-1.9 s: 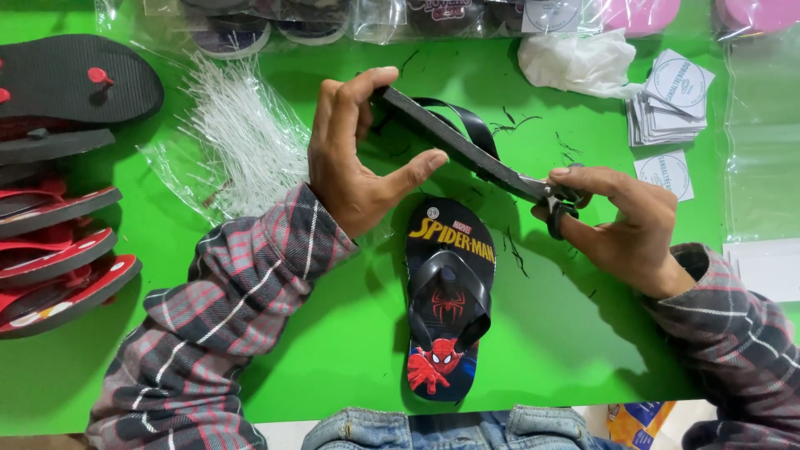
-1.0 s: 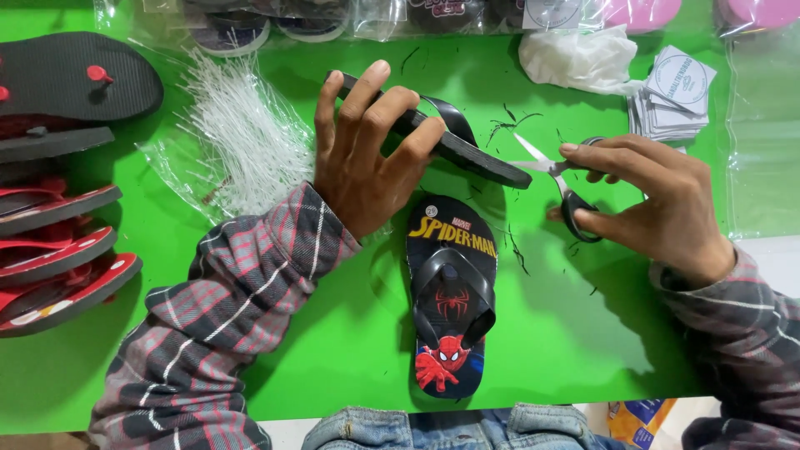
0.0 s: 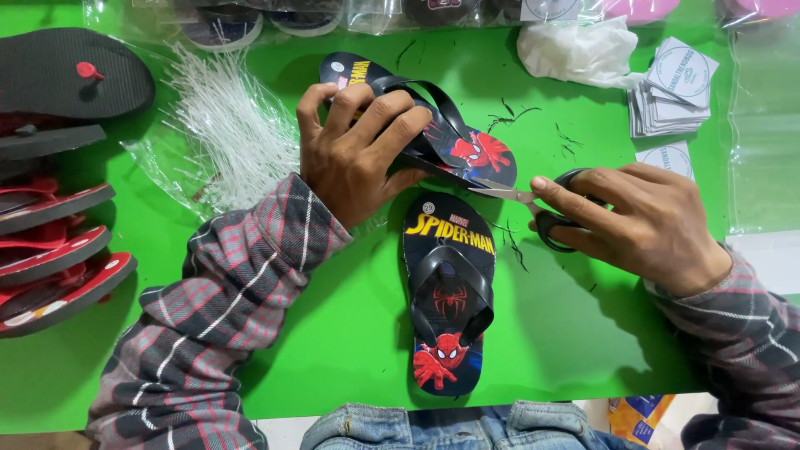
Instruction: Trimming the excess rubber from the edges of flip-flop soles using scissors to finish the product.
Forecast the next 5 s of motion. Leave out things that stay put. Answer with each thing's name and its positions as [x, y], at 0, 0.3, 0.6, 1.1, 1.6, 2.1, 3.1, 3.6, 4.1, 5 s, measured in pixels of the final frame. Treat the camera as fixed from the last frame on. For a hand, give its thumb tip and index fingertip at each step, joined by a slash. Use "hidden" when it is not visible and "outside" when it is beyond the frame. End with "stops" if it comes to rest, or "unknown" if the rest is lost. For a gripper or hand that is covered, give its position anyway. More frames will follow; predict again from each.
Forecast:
black Spider-Man flip-flop: [422, 124] [422, 123] [422, 124] [424, 130] [424, 129] [425, 132] [397, 115] stops
black Spider-Man flip-flop: [448, 294] [448, 294] [448, 294] [448, 294] [448, 294] [448, 294] [448, 294] [448, 294] [448, 294] [488, 183]
black-handled scissors: [532, 200] [534, 199] [534, 199] [533, 202] [533, 201] [532, 202] [533, 176] [517, 212] [482, 271] [577, 176]
left hand: [447, 168]/[424, 115] [448, 167]/[422, 118] [450, 164]/[421, 119] [454, 178]/[428, 125] [453, 174]/[429, 131] [453, 176]/[429, 130] [463, 356]/[502, 339] unknown
right hand: [543, 225]/[537, 185] [548, 221]/[540, 185] [549, 217]/[539, 185] [544, 217]/[535, 187] [540, 228]/[539, 184] [538, 228]/[534, 187] [542, 195]/[541, 157] [523, 243]/[519, 192] [497, 308]/[486, 252] [542, 207]/[576, 165]

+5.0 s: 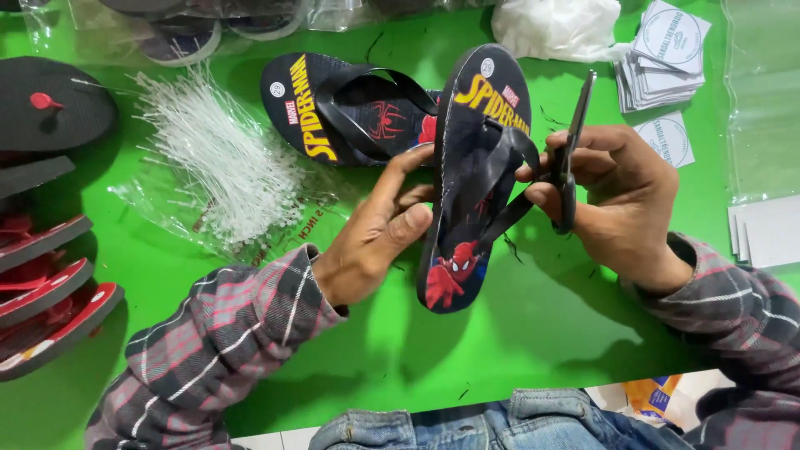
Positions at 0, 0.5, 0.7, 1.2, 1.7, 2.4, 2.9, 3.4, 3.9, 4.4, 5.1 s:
black Spider-Man flip-flop: [475, 177] [455, 200] [410, 165] [421, 180] [440, 196] [446, 204] [454, 213] [397, 178] [388, 161] [390, 160] [358, 138]
black-handled scissors: [568, 162] [558, 170] [542, 195] [536, 239] [540, 239] [549, 251] [541, 252] [546, 235] [519, 255] [522, 260] [537, 225]
left hand: [434, 217]/[440, 147] [443, 249]/[453, 154] [431, 236]/[414, 149] [447, 246]/[444, 187] [446, 250]/[461, 188] [454, 261]/[466, 190] [461, 271]/[470, 193] [401, 219]/[433, 156] [417, 227]/[409, 150] [452, 248]/[490, 211] [446, 224]/[465, 195]
right hand: [534, 198]/[566, 152] [526, 211]/[550, 161] [520, 236]/[530, 157] [508, 296]/[521, 215] [516, 283]/[517, 215] [534, 300]/[522, 232] [520, 306]/[523, 231] [520, 277]/[530, 207] [488, 279]/[514, 235] [487, 266]/[518, 240] [530, 274]/[516, 235]

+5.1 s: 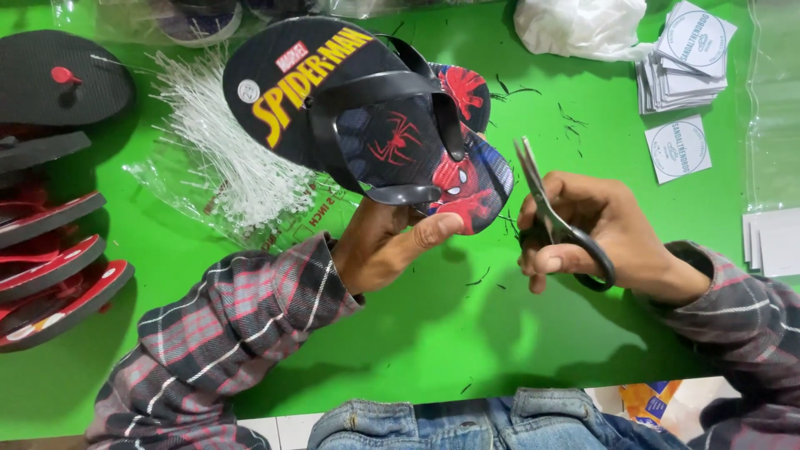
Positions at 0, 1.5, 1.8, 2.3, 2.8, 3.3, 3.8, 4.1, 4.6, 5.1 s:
black Spider-Man flip-flop: [375, 127] [368, 218] [367, 221] [363, 199] [357, 193] [357, 182] [353, 168] [350, 189] [352, 199] [352, 176]
black-handled scissors: [552, 222] [530, 243] [530, 248] [530, 246] [533, 246] [534, 246] [532, 242] stops
left hand: [460, 217]/[480, 190] [471, 257]/[460, 169] [474, 260]/[459, 167] [472, 265]/[471, 174] [465, 267]/[483, 181] [458, 267]/[478, 178] [452, 244]/[467, 166] [456, 244]/[468, 167] [458, 252]/[473, 177] [456, 253]/[474, 173]
right hand: [543, 271]/[530, 232] [547, 276]/[511, 269] [537, 293]/[509, 274] [527, 287]/[511, 273] [537, 289]/[511, 270] [536, 292]/[522, 278] [542, 283]/[514, 276] [541, 284]/[513, 278] [531, 289]/[514, 275] [527, 291]/[516, 276]

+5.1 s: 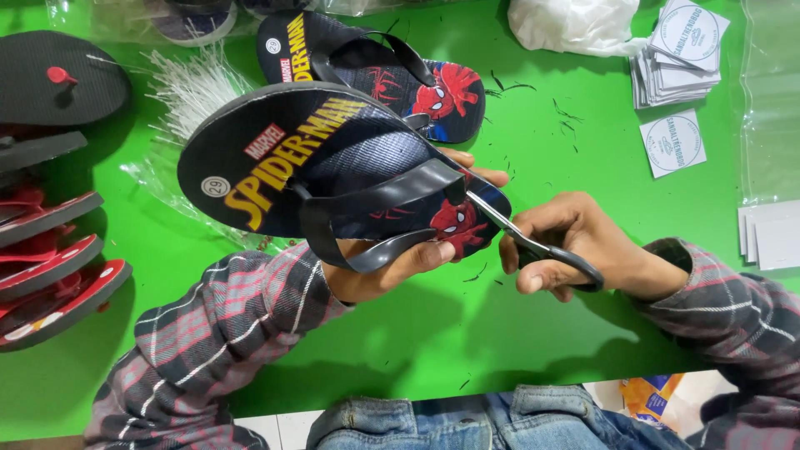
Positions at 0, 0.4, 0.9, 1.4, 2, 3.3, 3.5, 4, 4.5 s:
black Spider-Man flip-flop: [346, 172] [343, 167] [379, 132] [419, 140] [400, 138] [407, 141] [414, 141] [432, 148] [421, 143]
black-handled scissors: [522, 240] [524, 237] [521, 240] [552, 225] [509, 218] [502, 223] [503, 224] [505, 235] [504, 233]
left hand: [451, 248]/[468, 169] [447, 241]/[472, 180] [432, 233]/[472, 191] [440, 233]/[469, 194] [413, 208]/[428, 154] [420, 206]/[419, 135] [427, 209]/[419, 135] [435, 218]/[430, 140] [421, 205]/[428, 139]
right hand: [523, 286]/[512, 272] [538, 282]/[511, 275] [520, 288]/[514, 274] [511, 265]/[522, 241] [488, 231]/[521, 206] [486, 231]/[519, 211] [488, 233]/[521, 213] [500, 236]/[516, 218] [509, 231]/[520, 220]

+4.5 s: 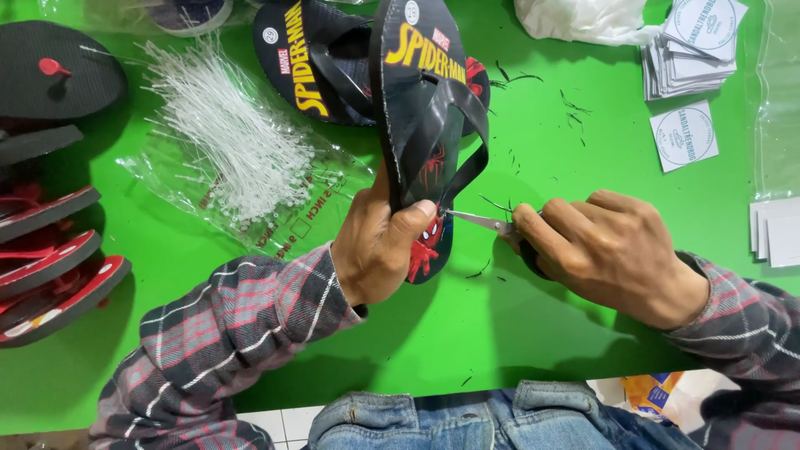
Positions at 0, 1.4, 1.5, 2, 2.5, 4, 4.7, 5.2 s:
black Spider-Man flip-flop: [425, 138] [400, 132] [402, 131] [391, 127] [367, 112] [399, 135] [444, 108] [533, 127]
black-handled scissors: [510, 230] [511, 222] [511, 220] [521, 215] [511, 218] [508, 267] [521, 264] [556, 238]
left hand: [425, 202]/[433, 133] [405, 190]/[422, 153] [400, 186]/[422, 154] [396, 185]/[448, 172] [392, 169]/[433, 156] [480, 234]/[479, 229] [484, 245]/[448, 134] [503, 286]/[438, 130]
right hand: [515, 228]/[526, 217] [487, 236]/[522, 218] [486, 240]/[519, 220] [496, 254]/[517, 210] [488, 251]/[507, 209] [493, 246]/[488, 226] [500, 243]/[494, 229] [506, 263]/[517, 214]

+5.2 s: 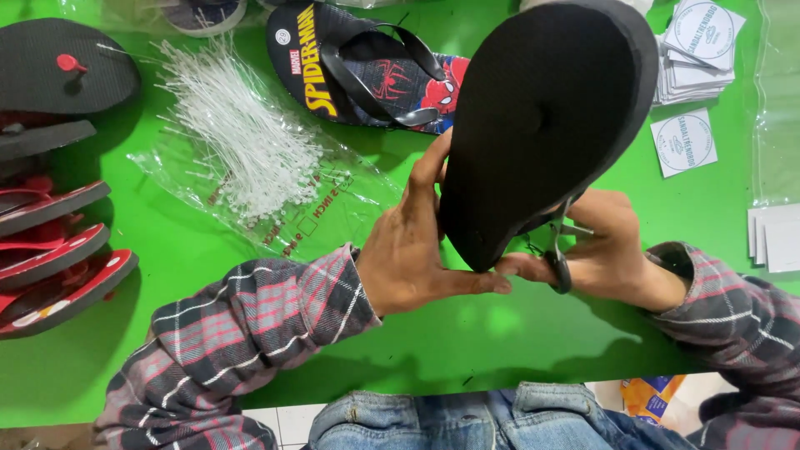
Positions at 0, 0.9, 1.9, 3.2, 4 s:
black Spider-Man flip-flop: [538, 131] [507, 115] [528, 105] [443, 179] [372, 142]
black-handled scissors: [559, 240] [585, 173] [581, 176] [589, 168] [570, 197]
left hand: [507, 286]/[445, 133] [466, 213]/[439, 169] [467, 222]/[437, 123] [472, 222]/[492, 181] [462, 223]/[476, 180]
right hand: [510, 265]/[521, 216] [533, 204]/[535, 169] [526, 216]/[528, 174] [533, 215]/[545, 168] [527, 238]/[537, 166]

